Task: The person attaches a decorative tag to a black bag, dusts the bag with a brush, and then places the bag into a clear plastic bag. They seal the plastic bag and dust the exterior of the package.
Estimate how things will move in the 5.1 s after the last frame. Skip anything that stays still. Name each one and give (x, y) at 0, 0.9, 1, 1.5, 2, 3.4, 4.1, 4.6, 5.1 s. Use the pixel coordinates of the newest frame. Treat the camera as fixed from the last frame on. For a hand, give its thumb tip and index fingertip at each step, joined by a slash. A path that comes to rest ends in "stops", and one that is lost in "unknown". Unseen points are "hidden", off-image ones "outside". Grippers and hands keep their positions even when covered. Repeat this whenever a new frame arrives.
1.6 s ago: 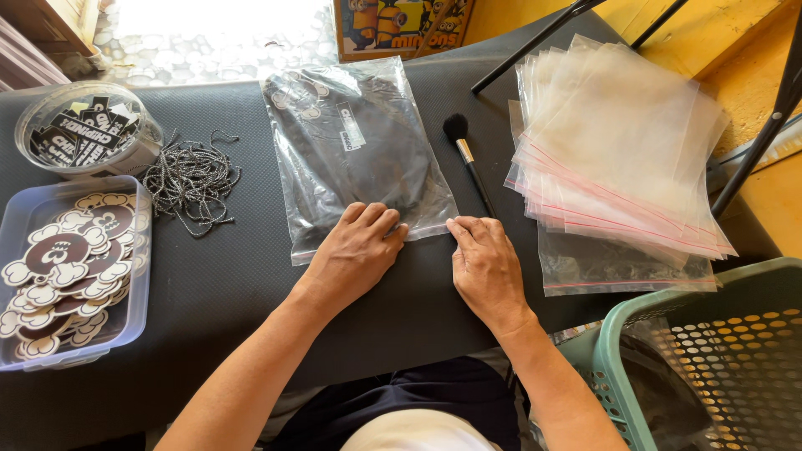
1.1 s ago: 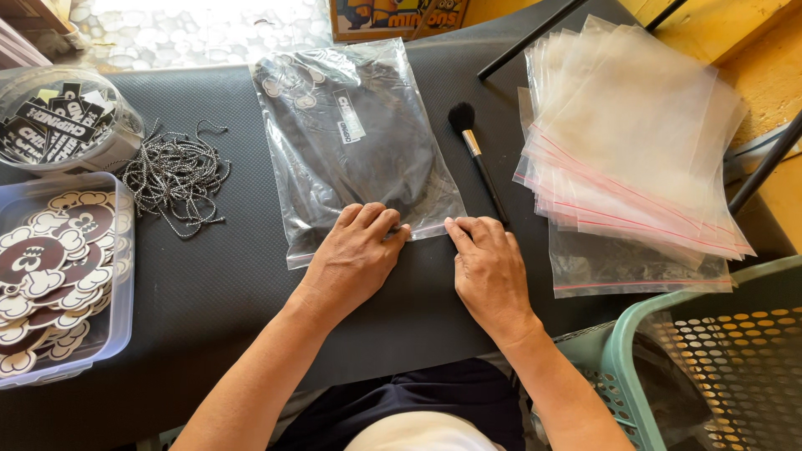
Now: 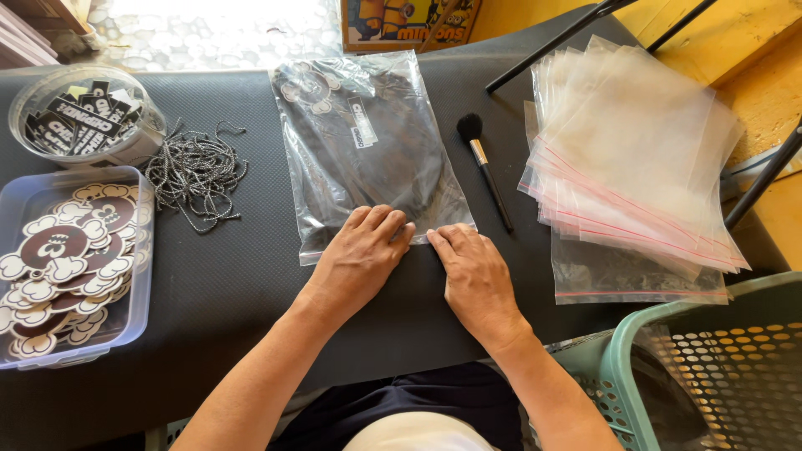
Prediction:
left hand: (407, 238)/(407, 236) (366, 255)/(375, 255) (366, 256)/(373, 257) (366, 255)/(373, 256) (329, 250)/(339, 254) (300, 252)/(287, 237) (304, 253)/(296, 223) (307, 272)/(317, 266) (316, 273)/(321, 261)
right hand: (454, 254)/(429, 234) (430, 255)/(411, 238) (428, 260)/(402, 241) (418, 264)/(396, 241) (416, 266)/(393, 241) (407, 264)/(383, 244) stops

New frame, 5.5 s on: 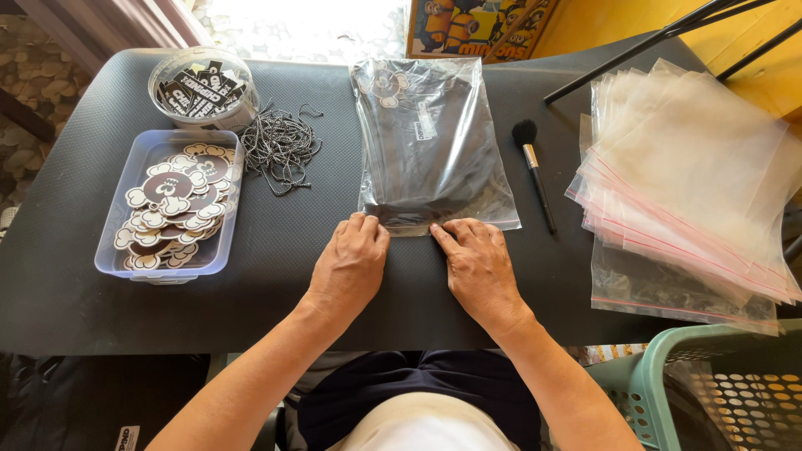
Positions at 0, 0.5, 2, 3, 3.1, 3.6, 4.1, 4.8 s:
clear zip bag containing a black bag: (431, 147) (429, 146) (428, 144) (426, 147) (426, 148) (426, 147) (430, 154) (462, 207)
left hand: (374, 244)/(378, 230) (385, 241)/(389, 230) (396, 243)/(399, 231) (383, 241)/(370, 235) (382, 241)/(369, 236) (365, 216)/(354, 190) (376, 220)/(366, 186) (416, 271)/(419, 238)
right hand: (452, 251)/(433, 227) (452, 252)/(434, 227) (431, 251)/(415, 229) (473, 241)/(461, 227) (482, 238)/(471, 226) (515, 225)/(534, 195) (465, 264)/(442, 267) (522, 250)/(523, 249)

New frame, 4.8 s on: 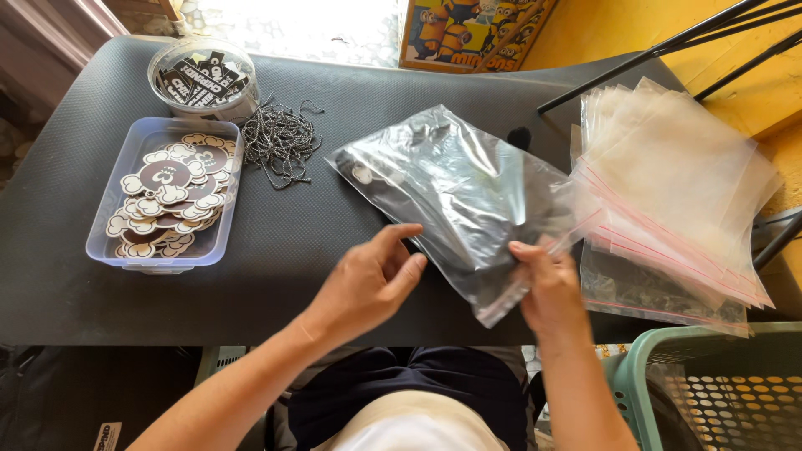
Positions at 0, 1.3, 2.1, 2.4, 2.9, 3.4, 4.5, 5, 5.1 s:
clear zip bag containing a black bag: (461, 207) (410, 227) (412, 227) (411, 222) stops
left hand: (421, 264)/(424, 232) (402, 98)/(396, 73) (408, 112)/(402, 114) (407, 107)/(403, 109) (403, 114)/(399, 114) (399, 115)/(395, 118) (389, 118)/(392, 110) (392, 121)/(386, 123) (392, 121)/(387, 123)
right hand: (519, 249)/(520, 249) (430, 129)/(437, 118) (470, 119)/(470, 103) (469, 106)/(467, 98) (445, 114)/(437, 109) stops

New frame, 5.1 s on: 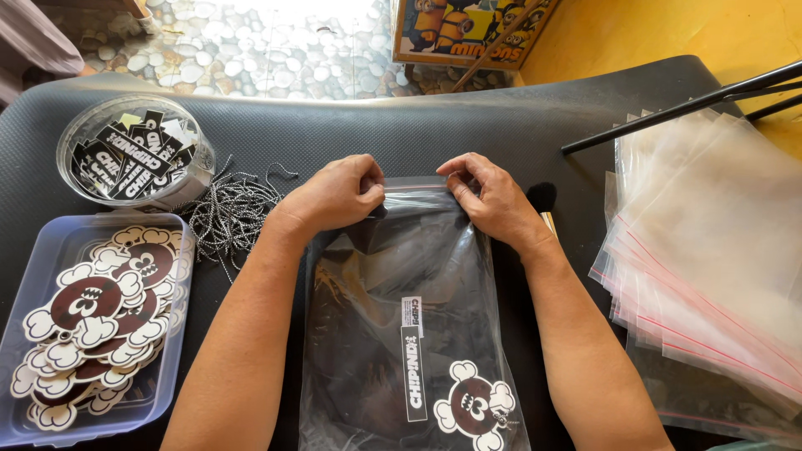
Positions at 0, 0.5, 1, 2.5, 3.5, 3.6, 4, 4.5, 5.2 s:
left hand: (382, 191)/(377, 189) (382, 190)/(374, 193) (394, 181)/(383, 182) (420, 188)/(403, 184) (415, 183)/(400, 185) (412, 183)/(402, 184) (408, 183)/(406, 178) (401, 180)/(412, 157) (390, 181)/(394, 163)
right hand: (448, 184)/(439, 173) (448, 186)/(440, 173) (450, 182)/(444, 164) (434, 188)/(439, 186) (436, 181)/(439, 179) (446, 186)/(438, 180) (447, 185)/(439, 161) (454, 187)/(446, 166) (457, 183)/(456, 159)

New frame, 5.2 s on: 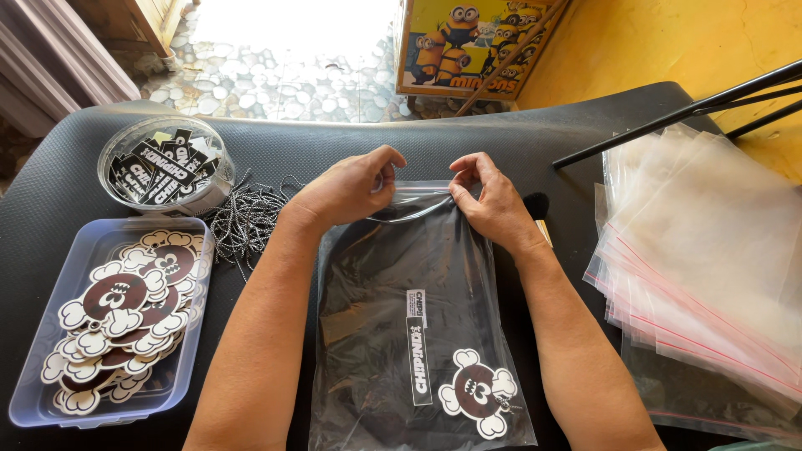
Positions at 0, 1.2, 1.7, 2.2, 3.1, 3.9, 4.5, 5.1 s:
black makeup brush: (541, 228) hidden (540, 231) (543, 239) (445, 390) (527, 293) (428, 334) (582, 269)
left hand: (393, 189)/(395, 173) (347, 176)/(353, 169) (413, 226)/(413, 205) (331, 342)/(300, 307) (325, 342)/(319, 305) stops
right hand: (454, 192)/(452, 170) (488, 167)/(482, 157) (530, 223)/(550, 211) (550, 249)/(550, 229) (483, 367)/(471, 363) (560, 307)/(558, 293) (483, 341)/(467, 310) (494, 265)/(504, 263)

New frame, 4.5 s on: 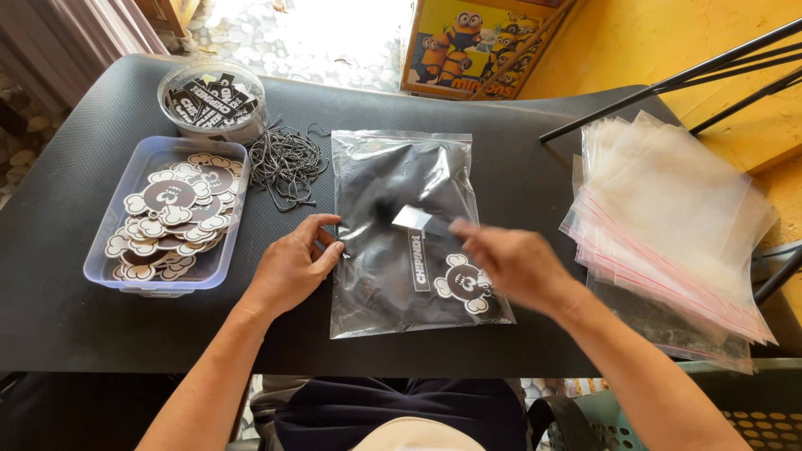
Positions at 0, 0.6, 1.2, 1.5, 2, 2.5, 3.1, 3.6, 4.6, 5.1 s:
clear zip bag containing a black bag: (411, 232) (413, 233) (429, 230) (524, 230) (439, 230) (444, 229) (436, 233) stops
black makeup brush: (432, 225) (554, 190) (554, 190) (554, 190) (554, 190) (550, 192) (452, 302) (518, 167) hidden hidden
left hand: (339, 246)/(337, 224) (342, 244)/(339, 223) (341, 244)/(338, 226) (344, 243)/(342, 228) (355, 241)/(342, 228) (367, 280)/(367, 246) (379, 183)/(365, 174) (386, 160)/(363, 154) (387, 124)/(385, 118) (378, 103)/(378, 111)
right hand: (473, 250)/(462, 227) (484, 208)/(493, 212) (506, 190)/(507, 195) (583, 152)/(578, 155) (465, 173)/(470, 172) (546, 220)/(558, 205) (475, 302)/(475, 296) (526, 179)/(525, 175) (507, 149)/(499, 157) (512, 142)/(510, 143)

